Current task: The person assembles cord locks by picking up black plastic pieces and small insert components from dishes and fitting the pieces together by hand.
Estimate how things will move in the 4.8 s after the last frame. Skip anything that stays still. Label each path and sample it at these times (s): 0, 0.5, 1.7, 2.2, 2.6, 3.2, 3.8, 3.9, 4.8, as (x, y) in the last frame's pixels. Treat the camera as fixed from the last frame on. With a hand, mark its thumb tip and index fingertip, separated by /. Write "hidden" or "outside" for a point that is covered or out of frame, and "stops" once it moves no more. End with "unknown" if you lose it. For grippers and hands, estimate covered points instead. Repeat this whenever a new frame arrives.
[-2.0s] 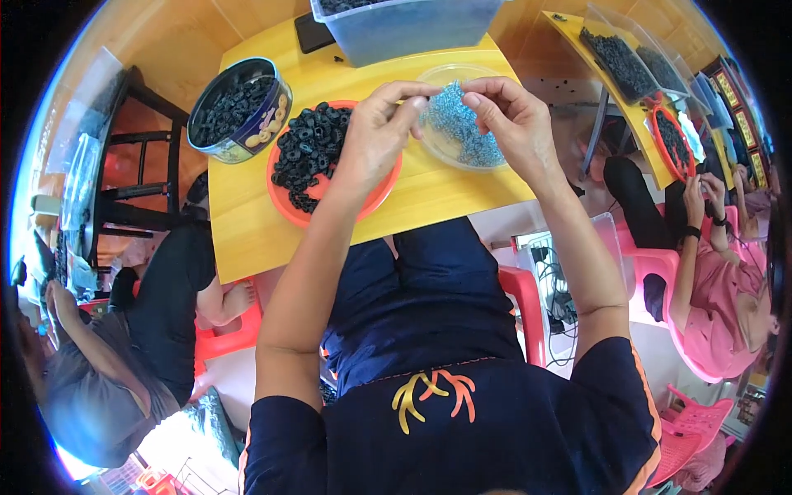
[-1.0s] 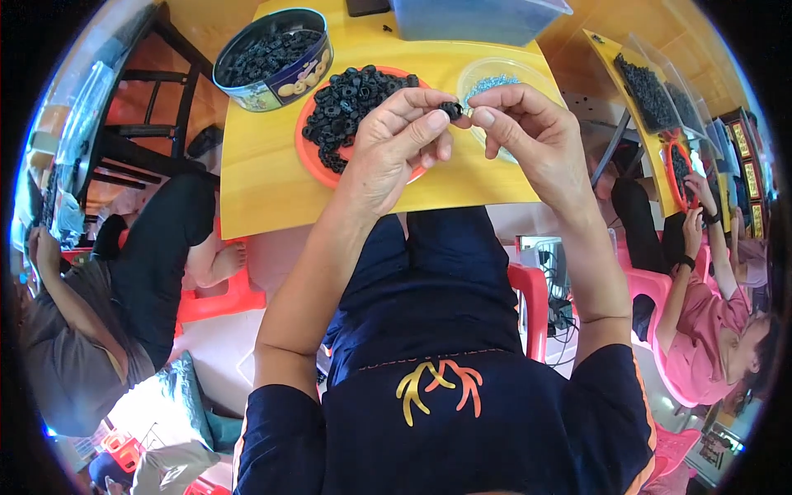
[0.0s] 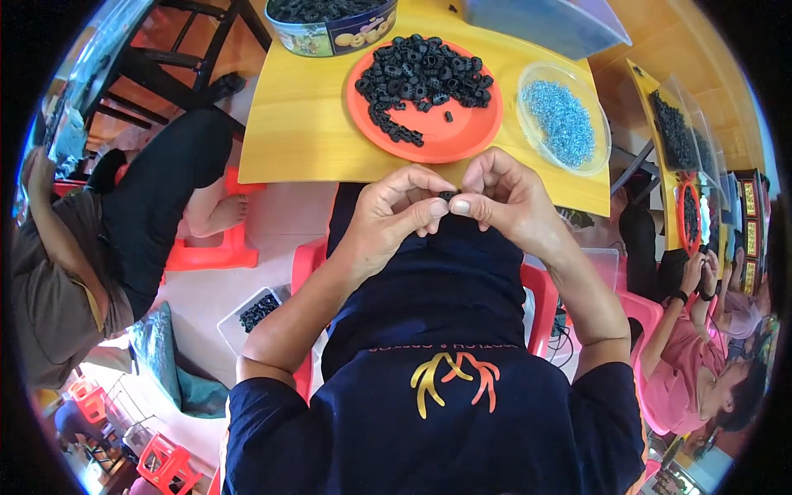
black cord lock housing: (447, 197) (427, 181) (480, 114) (474, 118) (478, 121) (479, 124) (489, 136) (494, 143) (490, 171)
black cord lock plunger: (448, 116) (448, 114) (524, 108) (515, 112) (497, 120) (495, 127) (500, 137) (506, 143) hidden
left hand: (442, 203)/(447, 189) (419, 189)/(425, 174) (467, 119)/(478, 101) (464, 126)/(473, 107) (469, 126)/(476, 110) (475, 129)/(478, 112) (487, 141)/(488, 129) (490, 147)/(493, 134) (487, 180)/(490, 164)
right hand: (459, 196)/(467, 187) (451, 113)/(461, 107) (541, 112)/(519, 87) (525, 120)/(508, 95) (509, 129)/(501, 106) (505, 136)/(507, 119) (508, 147)/(510, 134) (513, 155)/(515, 139) (504, 174)/(508, 171)

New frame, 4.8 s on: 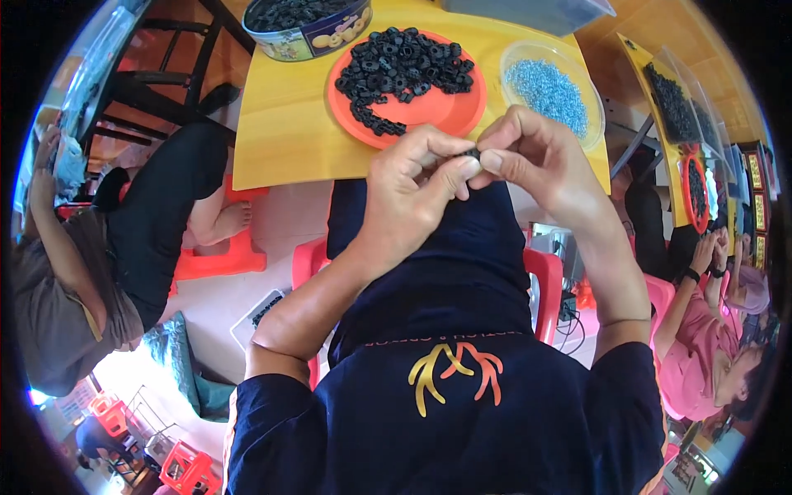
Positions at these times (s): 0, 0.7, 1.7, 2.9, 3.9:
black cord lock housing: (471, 155) (444, 117) hidden hidden hidden
left hand: (469, 164)/(472, 147) (443, 123)/(442, 112) (345, 31)/(343, 19) outside outside
right hand: (486, 157)/(491, 153) (471, 119)/(470, 129) (457, 101)/(461, 96) (427, 107)/(429, 95) (465, 87)/(456, 74)

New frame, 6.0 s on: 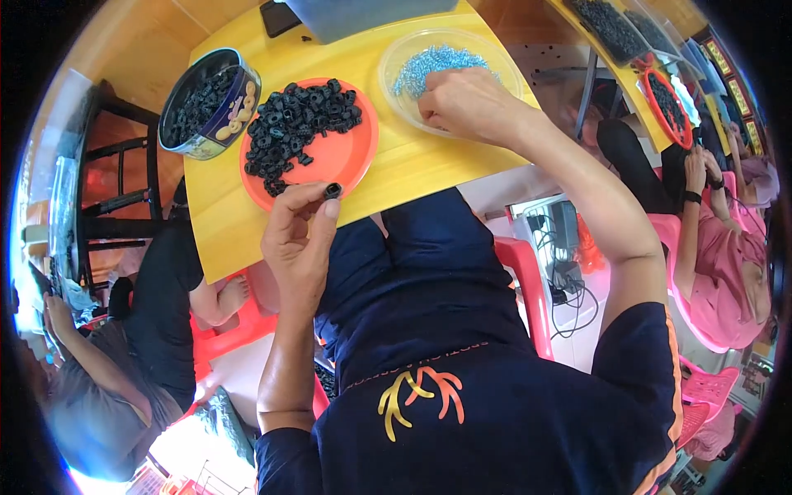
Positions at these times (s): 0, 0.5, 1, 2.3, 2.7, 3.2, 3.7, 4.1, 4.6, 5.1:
black cord lock housing: (333, 191) (360, 156) (355, 164) (284, 217) (302, 194) (306, 194) (308, 190) (319, 201) (331, 215) (353, 213)
small metal spring: hidden (382, 91) (350, 154) hidden hidden hidden hidden hidden hidden hidden
black cord lock plunger: hidden hidden hidden (312, 154) (301, 181) (308, 188) (312, 187) (326, 197) hidden hidden
left hand: (329, 204)/(323, 188) (360, 170)/(356, 158) (355, 174)/(350, 162) (284, 228)/(281, 214) (301, 208)/(297, 194) (307, 206)/(301, 190) (309, 200)/(305, 188) (322, 209)/(315, 199) (331, 227)/(326, 213) (348, 219)/(347, 216)
right hand: (437, 111)/(437, 107) (392, 103)/(386, 95) (362, 150)/(354, 142) (319, 155)/(306, 150) (310, 178)/(300, 166) (320, 189)/(308, 176) (325, 185)/(315, 174) (337, 191)/(331, 184) (339, 211)/(347, 206) (360, 213)/(368, 205)

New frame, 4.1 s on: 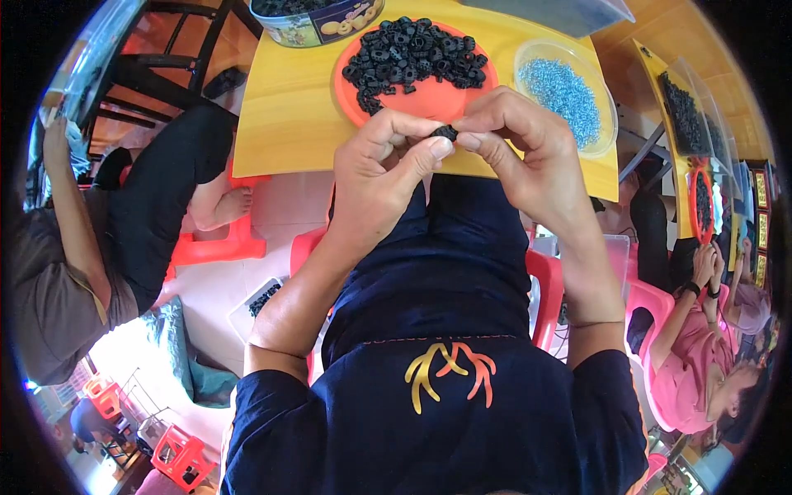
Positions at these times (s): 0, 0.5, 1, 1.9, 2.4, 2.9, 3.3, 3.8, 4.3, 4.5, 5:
black cord lock housing: (444, 134) (455, 152) (460, 163) (448, 125) (447, 136) (424, 95) hidden hidden hidden hidden hidden
black cord lock plunger: (454, 134) hidden hidden (462, 119) hidden hidden hidden hidden hidden hidden hidden
black cord lock housing: hidden hidden hidden hidden hidden hidden hidden hidden (443, 95) (446, 101) (448, 112)
left hand: (440, 143)/(437, 131) (443, 165)/(445, 149) (451, 166)/(450, 163) (438, 128)/(442, 119) (441, 136)/(443, 128) (411, 96)/(413, 89) outside (348, 67)/(348, 49) (427, 111)/(429, 86) (435, 118)/(436, 88) (439, 124)/(438, 105)
right hand: (470, 133)/(471, 124) (474, 153)/(480, 153) (469, 166)/(480, 162) (498, 100)/(472, 111) (452, 132)/(475, 137) (435, 103)/(453, 109) (450, 91)/(445, 82) (429, 92)/(418, 79) (456, 107)/(446, 84) (461, 114)/(454, 88) (467, 116)/(455, 104)

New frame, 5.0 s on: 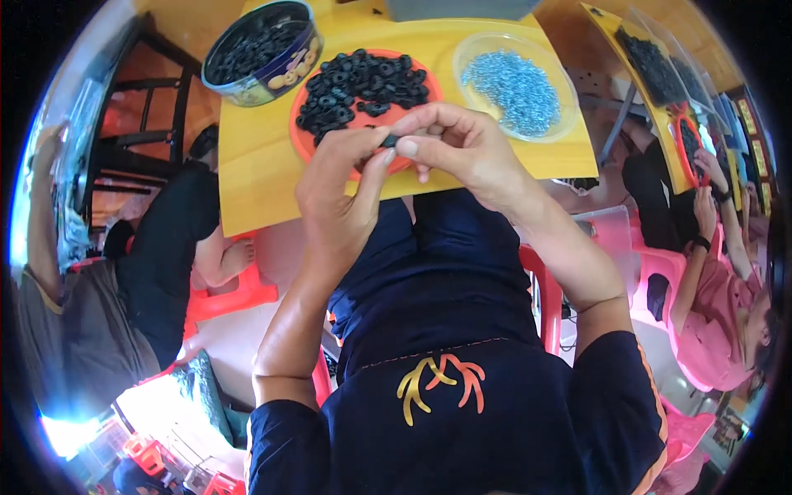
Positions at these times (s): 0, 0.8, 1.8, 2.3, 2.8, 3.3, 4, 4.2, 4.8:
black cord lock housing: (390, 141) (397, 157) (400, 158) (397, 165) (405, 162) (448, 130) (455, 142) (445, 146) (361, 181)
small metal spring: hidden hidden hidden hidden hidden (494, 85) (471, 123) (455, 137) hidden
left hand: (387, 154)/(378, 138) (398, 167)/(392, 151) (405, 171)/(399, 155) (399, 175)/(393, 159) (408, 173)/(401, 156) (451, 141)/(443, 127) (456, 154)/(450, 135) (449, 155)/(439, 141) (368, 191)/(361, 178)
right hand: (407, 141)/(395, 132) (506, 99)/(503, 93) (488, 93)/(484, 85) (497, 97)/(492, 91) (484, 106)/(478, 101) (500, 94)/(497, 91) (475, 133)/(471, 120) (466, 147)/(465, 136) (402, 125)/(400, 116)

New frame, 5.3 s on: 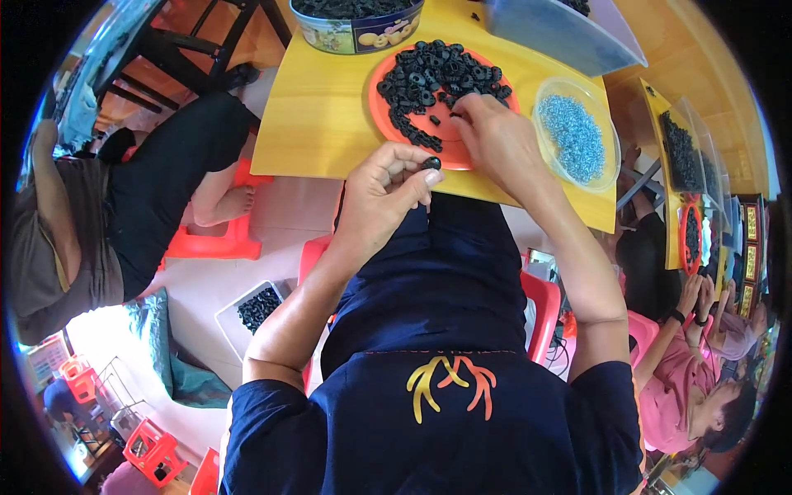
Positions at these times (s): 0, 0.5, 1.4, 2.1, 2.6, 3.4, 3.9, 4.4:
black cord lock housing: (431, 163) (470, 138) (480, 149) (491, 178) (490, 165) (483, 186) hidden hidden
black cord lock plunger: (453, 115) (491, 139) (493, 147) hidden hidden hidden hidden hidden
left hand: (436, 174)/(430, 162) (472, 152)/(466, 138) (478, 161)/(476, 149) (488, 184)/(485, 176) (488, 173)/(487, 160) (472, 193)/(476, 183) outside (396, 44)/(397, 21)
right hand: (461, 120)/(466, 112) (499, 148)/(488, 131) (504, 152)/(496, 137) (511, 182)/(517, 176) (512, 168)/(513, 167) (488, 195)/(512, 189) (520, 142)/(523, 131) (471, 113)/(462, 100)

